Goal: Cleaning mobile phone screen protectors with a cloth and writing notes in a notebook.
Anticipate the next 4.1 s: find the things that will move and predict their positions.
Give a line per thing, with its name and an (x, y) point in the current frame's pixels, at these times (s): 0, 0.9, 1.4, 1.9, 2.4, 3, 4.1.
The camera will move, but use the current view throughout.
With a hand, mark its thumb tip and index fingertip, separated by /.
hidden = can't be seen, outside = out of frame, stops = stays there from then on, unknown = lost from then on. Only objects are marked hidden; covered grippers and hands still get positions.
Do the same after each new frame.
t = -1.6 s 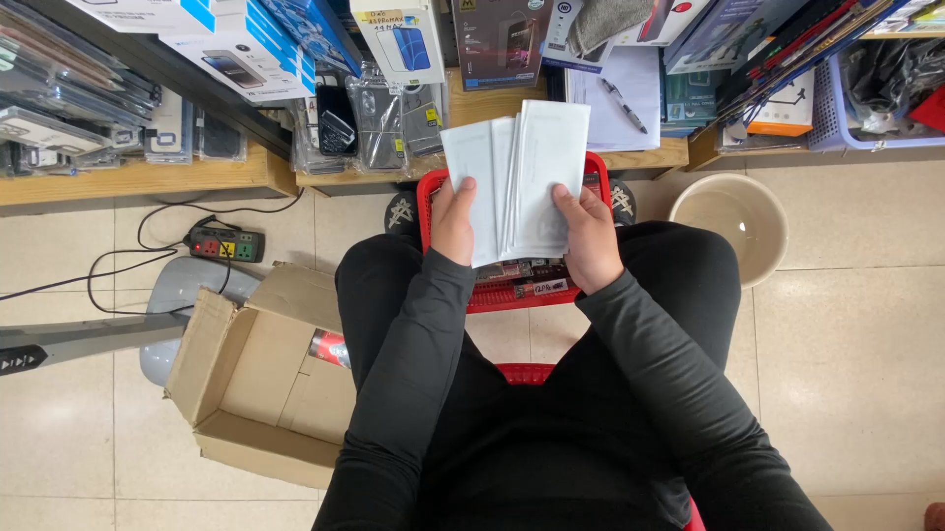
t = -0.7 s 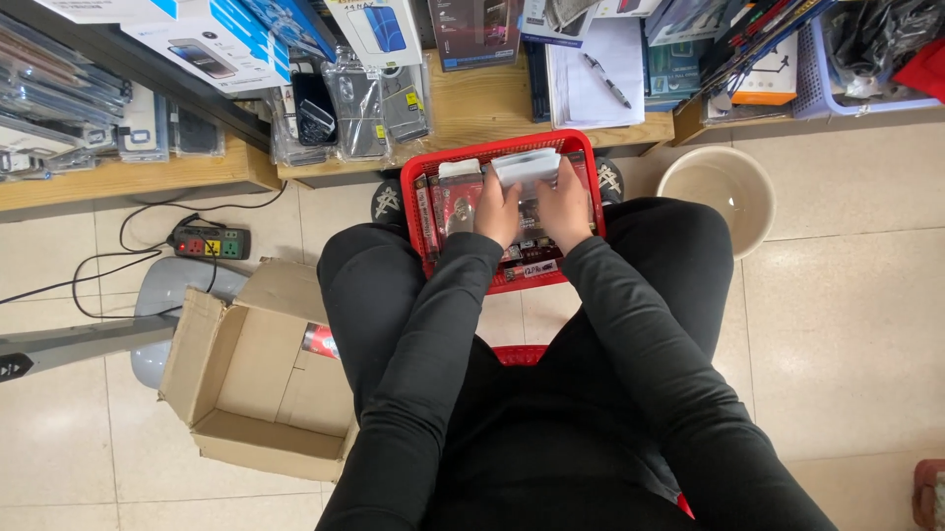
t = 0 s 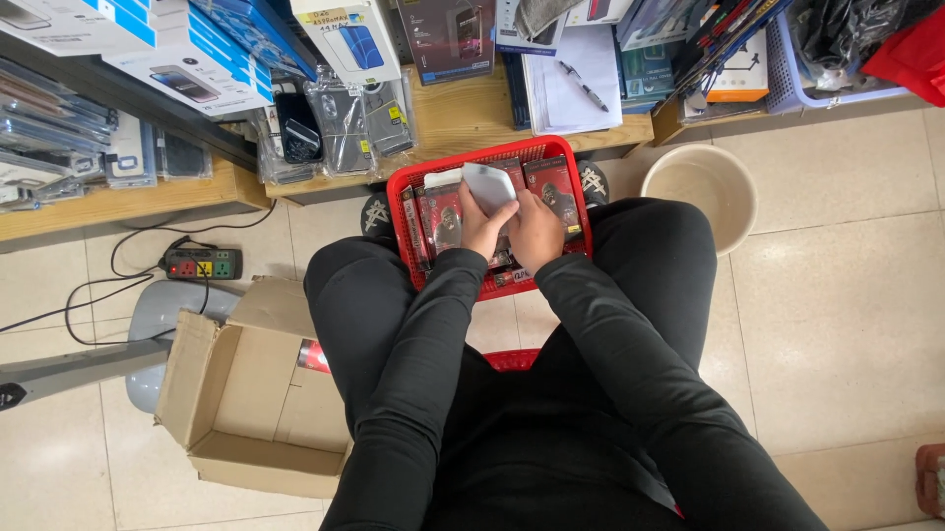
stack of white screen protector sleeves: (490, 189) (470, 193) (462, 188) (467, 178) (466, 175) (470, 166) (462, 179)
left hand: (520, 199)/(469, 174) (458, 180)/(460, 157) (466, 185)/(456, 160) (448, 183)/(446, 164) (441, 171)/(436, 150) (441, 162)/(441, 151) (503, 179)/(450, 168)
right hand: (513, 208)/(515, 209) (483, 202)/(469, 209) (480, 193)/(471, 208) (479, 183)/(470, 200) (489, 174)/(476, 187) (499, 170)/(486, 180) (473, 213)/(488, 214)

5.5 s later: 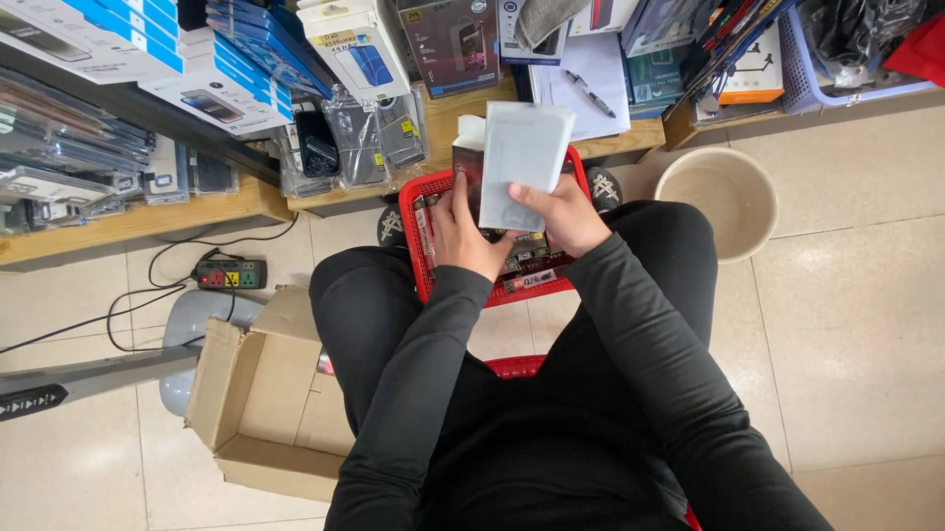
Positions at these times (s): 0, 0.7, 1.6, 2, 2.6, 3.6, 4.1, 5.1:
stack of white screen protector sleeves: (523, 165) (522, 165) (498, 193) (458, 196) (454, 191) (454, 184) stops
red and black screen protector box: (471, 174) (457, 208) (449, 209) (404, 183) (400, 142) (385, 144) (390, 141) (401, 140)
left hand: (510, 233)/(458, 173) (462, 212)/(430, 171) (451, 199)/(449, 184) (451, 198)/(441, 183) (448, 197)/(418, 176) (424, 192)/(409, 174) (408, 191)/(411, 179) (446, 196)/(439, 191)
right hand: (502, 180)/(501, 182) (505, 187)/(494, 179) (498, 213)/(474, 191) (476, 212)/(482, 197) (475, 191)/(472, 201) (488, 187)/(479, 195) (495, 185)/(486, 190) (489, 187)/(478, 185)

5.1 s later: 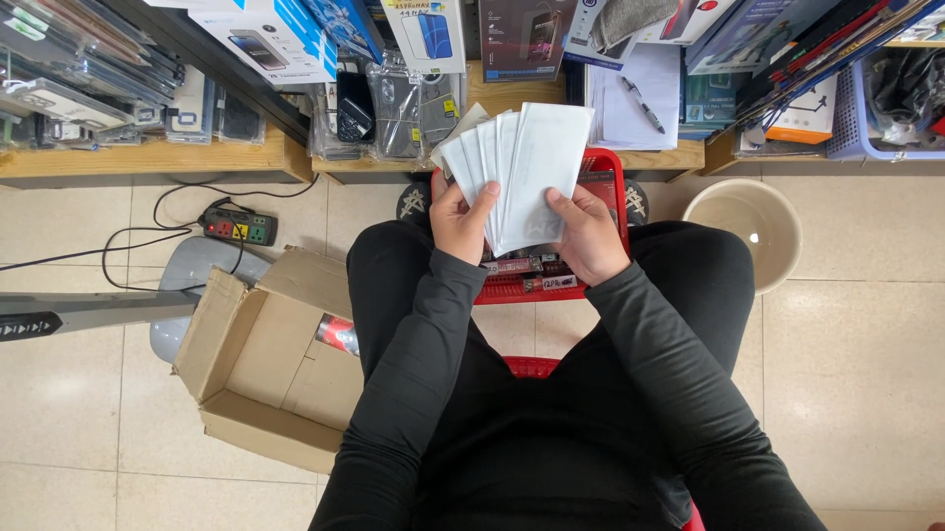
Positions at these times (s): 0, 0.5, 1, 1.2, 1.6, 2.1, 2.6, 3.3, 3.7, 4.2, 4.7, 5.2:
left hand: (502, 186)/(494, 180) (506, 188)/(498, 183) (495, 184)/(489, 180) (493, 182)/(486, 178) (505, 188)/(489, 180) (504, 182)/(487, 173) (499, 177)/(478, 165) (502, 174)/(480, 164) (500, 179)/(489, 163) (494, 173)/(479, 161) (496, 177)/(482, 166) (510, 182)/(491, 171)
right hand: (550, 185)/(538, 181) (557, 181)/(548, 170) (564, 178)/(558, 166) (562, 181)/(555, 169) (553, 185)/(544, 175) (555, 183)/(544, 173) (563, 182)/(556, 168) (564, 182)/(559, 167) stops

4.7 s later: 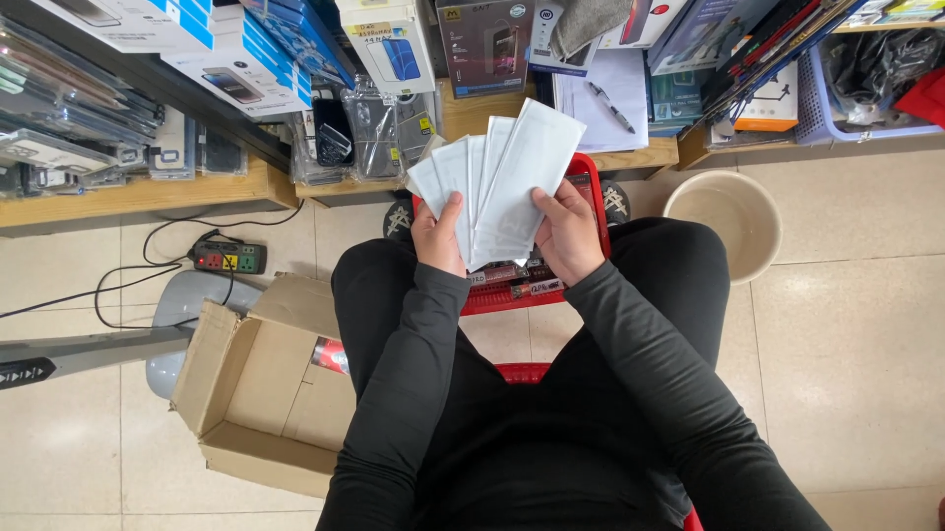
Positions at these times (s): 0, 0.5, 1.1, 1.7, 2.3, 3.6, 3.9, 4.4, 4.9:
stack of white screen protector sleeves: (501, 181) (502, 185) (506, 186) (506, 190) (517, 199) (546, 197) (546, 215) (576, 199) (571, 192)
red and black screen protector box: (434, 146) (434, 151) (438, 170) (452, 174) (469, 186) (485, 189) (491, 191) (504, 214) (500, 217)
left hand: (468, 190)/(454, 180) (481, 194)/(463, 184) (462, 195)/(463, 180) (466, 188)/(467, 177) (489, 191)/(492, 186) (475, 191)/(485, 192) (479, 196)/(495, 189) (490, 226)/(487, 183) (483, 218)/(468, 190)
right hand: (538, 188)/(535, 172) (536, 188)/(533, 173) (533, 190)/(528, 174) (522, 196)/(521, 181) (526, 206)/(527, 173) (523, 195)/(535, 178) (533, 202)/(525, 184) (554, 197)/(554, 181) (553, 181)/(556, 169)

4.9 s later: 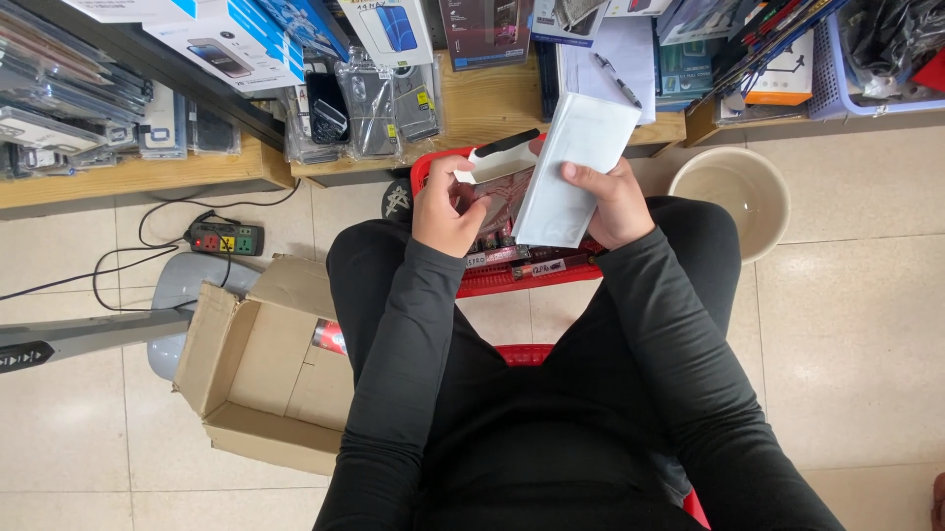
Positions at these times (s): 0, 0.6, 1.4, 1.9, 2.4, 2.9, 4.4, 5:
stack of white screen protector sleeves: (576, 170) (628, 125) (571, 166) (525, 190) (516, 182) hidden hidden hidden
red and black screen protector box: (501, 196) (528, 209) (522, 218) (526, 213) (523, 207) (516, 229) (515, 248) (512, 235)
left hand: (483, 197)/(468, 167) (504, 214)/(507, 171) (501, 212)/(496, 180) (494, 199)/(482, 177) (498, 196)/(480, 169) (503, 200)/(491, 163) (478, 201)/(500, 205) (492, 178)/(491, 166)
right hand: (557, 158)/(560, 145) (633, 127)/(620, 113) (549, 184)/(562, 166) (534, 189)/(541, 180) (543, 184)/(548, 151) (542, 170)/(538, 159) (547, 189)/(535, 193) (529, 175)/(537, 151)

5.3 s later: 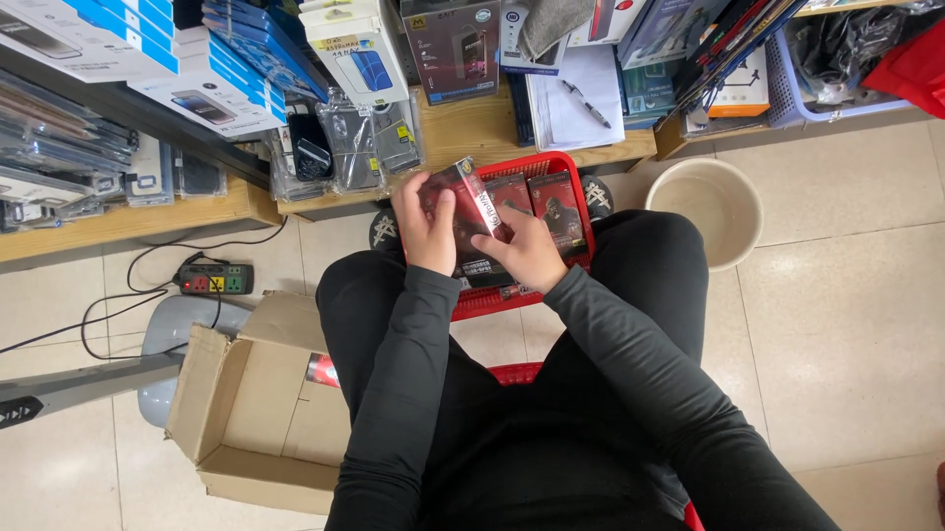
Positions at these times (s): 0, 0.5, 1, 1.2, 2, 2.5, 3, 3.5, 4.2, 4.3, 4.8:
red and black screen protector box: (468, 218) (458, 237) (455, 233) (450, 234) (505, 263) (452, 261) (488, 248) (475, 264) (431, 207) (436, 200) (485, 247)
grey cleaning cloth: (554, 24) (554, 24) (544, 66) (490, 212) (531, 184) (472, 224) (546, 172) (500, 201) (445, 260) (442, 243) (527, 183)
left hand: (447, 192)/(427, 175) (412, 196)/(465, 179) (406, 194)/(445, 158) (415, 198)/(443, 166) (477, 217)/(483, 197) (438, 180)/(453, 175) (503, 254)/(478, 200) (507, 275)/(488, 214) (378, 188)/(436, 171) (397, 180)/(469, 183) (494, 239)/(479, 209)
right hand: (474, 236)/(480, 225) (562, 35)/(561, 44) (566, 76)/(581, 72) (482, 260)/(504, 260) (563, 161)/(545, 169) (446, 294)/(433, 233) (556, 169)/(521, 179) (559, 267)/(483, 234) (437, 334)/(412, 279) (440, 310)/(418, 253) (571, 172)/(537, 189)

